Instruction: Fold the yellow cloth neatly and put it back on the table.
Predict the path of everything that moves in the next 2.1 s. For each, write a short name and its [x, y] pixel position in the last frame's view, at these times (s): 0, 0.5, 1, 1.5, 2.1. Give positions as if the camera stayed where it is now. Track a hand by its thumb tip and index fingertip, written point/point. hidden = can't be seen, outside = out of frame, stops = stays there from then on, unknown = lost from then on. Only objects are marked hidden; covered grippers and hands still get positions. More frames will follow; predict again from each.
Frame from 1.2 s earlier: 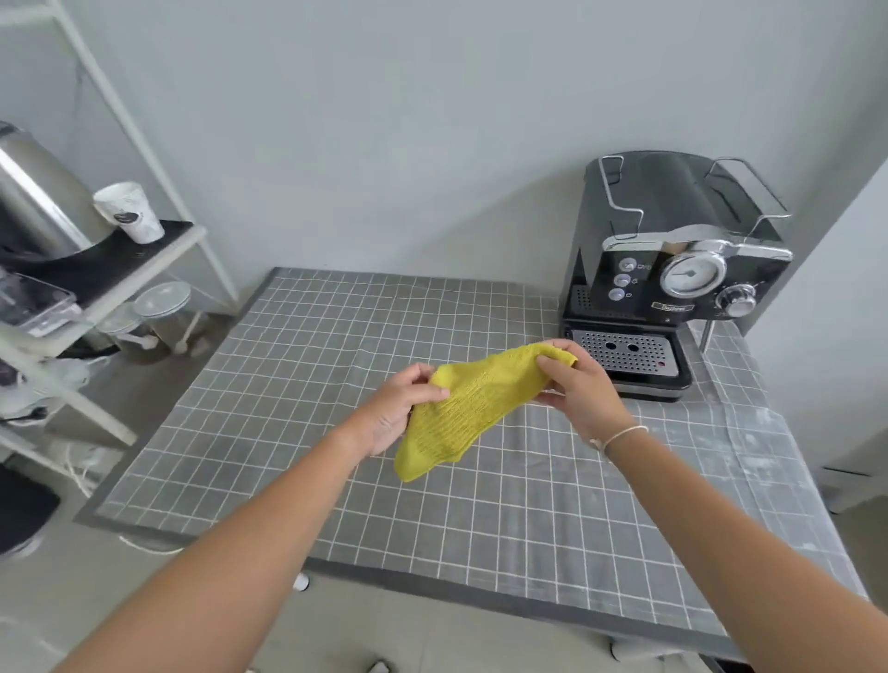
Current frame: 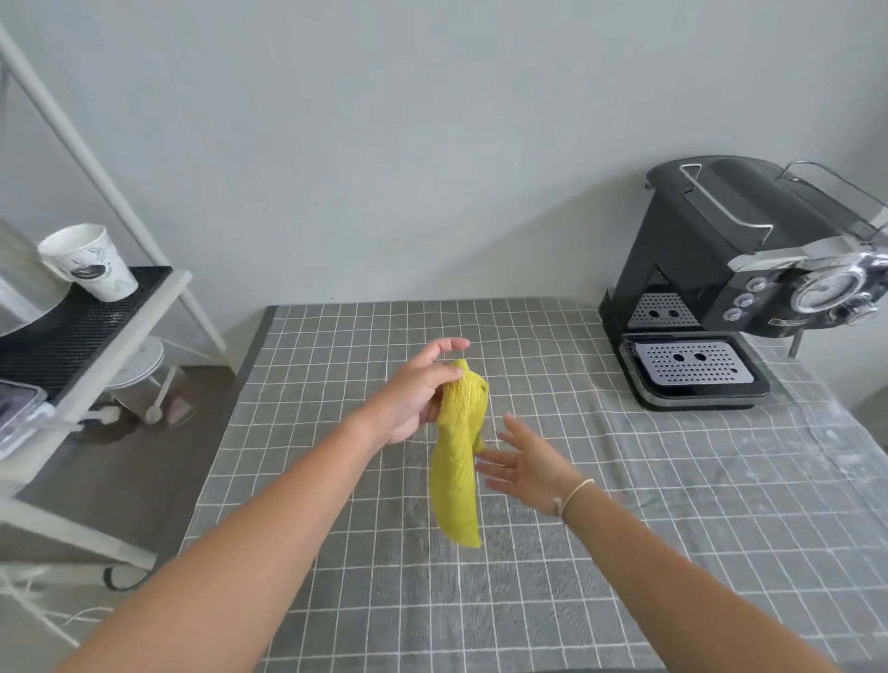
yellow cloth: [458, 451] [464, 410] [471, 407] [454, 422] [393, 454]
left hand: [461, 371]/[475, 349] [438, 343]/[448, 316] [430, 369]/[437, 329] [408, 386]/[424, 347] [315, 432]/[334, 428]
right hand: [499, 418]/[489, 433] [495, 389]/[501, 377] [512, 400]/[517, 345] [506, 390]/[502, 349] [429, 418]/[409, 417]

